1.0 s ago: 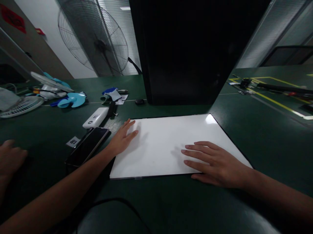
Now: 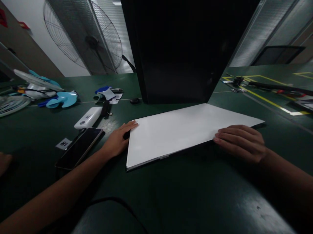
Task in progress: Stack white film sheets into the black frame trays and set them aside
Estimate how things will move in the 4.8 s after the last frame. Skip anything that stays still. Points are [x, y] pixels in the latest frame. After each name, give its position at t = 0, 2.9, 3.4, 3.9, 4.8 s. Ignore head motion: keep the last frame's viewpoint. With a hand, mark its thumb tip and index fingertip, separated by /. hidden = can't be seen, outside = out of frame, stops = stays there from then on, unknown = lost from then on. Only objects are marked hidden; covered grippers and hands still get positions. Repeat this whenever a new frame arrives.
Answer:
black frame tray: [181, 134] hidden [198, 145] [171, 137] [171, 147]
glossy translucent gray film: [181, 131] hidden [253, 111] [253, 111] [265, 110]
left hand: [136, 137]/[138, 124] [138, 135]/[136, 126] [120, 119]/[126, 121] [139, 139]/[142, 128] [141, 139]/[140, 128]

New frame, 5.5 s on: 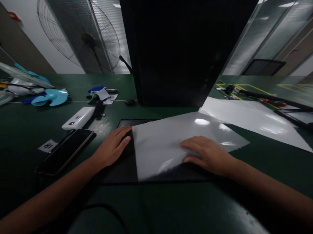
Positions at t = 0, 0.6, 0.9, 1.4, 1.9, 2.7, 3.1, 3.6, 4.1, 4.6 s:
glossy translucent gray film: [181, 142] [167, 145] [167, 146] [165, 146] [168, 154] [165, 149] stops
glossy white film sheet: [252, 118] [252, 118] [252, 118] [252, 118] [252, 118] [252, 118] [256, 120] [258, 123] [260, 122] [259, 124]
left hand: [130, 137]/[132, 129] [131, 138]/[130, 127] [127, 139]/[132, 129] [124, 139]/[133, 132] [135, 145]/[136, 135] [135, 144]/[135, 134] [135, 144]/[134, 134] [135, 142]/[133, 133] [134, 140]/[132, 129] [134, 140]/[132, 130]
right hand: [187, 159]/[181, 145] [197, 144]/[188, 130] [213, 124]/[207, 122] [224, 121]/[227, 116] [224, 121]/[226, 117] [224, 118]/[229, 116] [221, 120]/[226, 116] [220, 120]/[225, 117] [221, 119]/[226, 116] [220, 121]/[225, 119]

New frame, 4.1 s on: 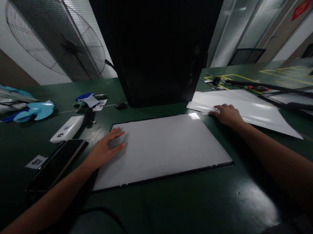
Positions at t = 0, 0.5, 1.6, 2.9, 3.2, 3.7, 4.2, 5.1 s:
glossy white film sheet: [243, 109] [242, 111] [253, 119] [163, 82] [165, 145] [163, 145] [159, 147] [160, 147]
left hand: [126, 143]/[124, 133] [126, 143]/[124, 134] [126, 143]/[125, 134] [116, 136]/[122, 132] [111, 134]/[117, 127] [116, 141]/[117, 128] [122, 141]/[122, 132] [124, 143]/[123, 133]
right hand: [209, 111]/[214, 108] [209, 113]/[214, 110] [211, 112]/[223, 108] [189, 125]/[190, 95] [147, 180]/[142, 157] [150, 187]/[143, 167] stops

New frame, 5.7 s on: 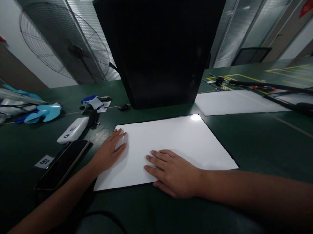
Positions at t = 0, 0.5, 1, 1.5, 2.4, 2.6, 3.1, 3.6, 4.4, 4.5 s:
matte translucent white film: [237, 102] [237, 102] [237, 102] [237, 102] [243, 104] [246, 104] [177, 105] [174, 146] [165, 145] [166, 145]
right hand: [153, 187]/[144, 169] [154, 189]/[144, 168] [212, 114]/[216, 108] [213, 115]/[219, 108] [210, 115]/[214, 112] [218, 110]/[219, 112] [207, 122]/[209, 128] [123, 205]/[134, 183] [212, 114]/[209, 112] [210, 116]/[207, 112]

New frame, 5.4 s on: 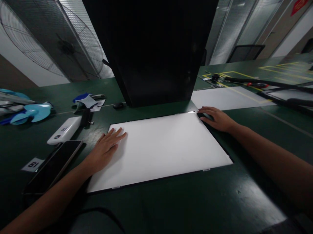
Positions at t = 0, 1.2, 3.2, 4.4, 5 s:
matte translucent white film: [157, 148] [156, 148] [151, 150] stops
matte translucent white film: [231, 98] [231, 98] [239, 106] [173, 137] [165, 143]
right hand: [202, 119]/[197, 113] [193, 176]/[170, 150] [206, 112]/[214, 107] [178, 174]/[161, 150] [186, 148]/[176, 135]

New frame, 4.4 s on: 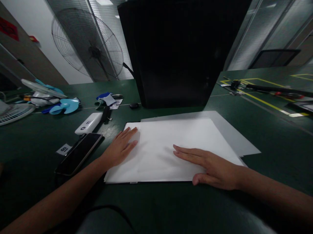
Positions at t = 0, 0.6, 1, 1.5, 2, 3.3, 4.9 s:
black frame tray: [170, 150] [170, 150] [170, 150] [170, 150] [170, 150] [177, 144] [293, 131]
matte translucent white film: [191, 142] [179, 146] [170, 148] [169, 149] [168, 149] [177, 137] [275, 110]
left hand: [137, 142]/[138, 130] [138, 144]/[136, 130] [130, 140]/[137, 131] [134, 141]/[136, 132] [136, 141]/[135, 130] [129, 137]/[132, 127] [134, 139]/[134, 131]
right hand: [192, 180]/[176, 153] [200, 154]/[190, 140] [201, 172]/[186, 150] [206, 192]/[182, 160] [206, 185]/[184, 161] [223, 158]/[212, 156] outside

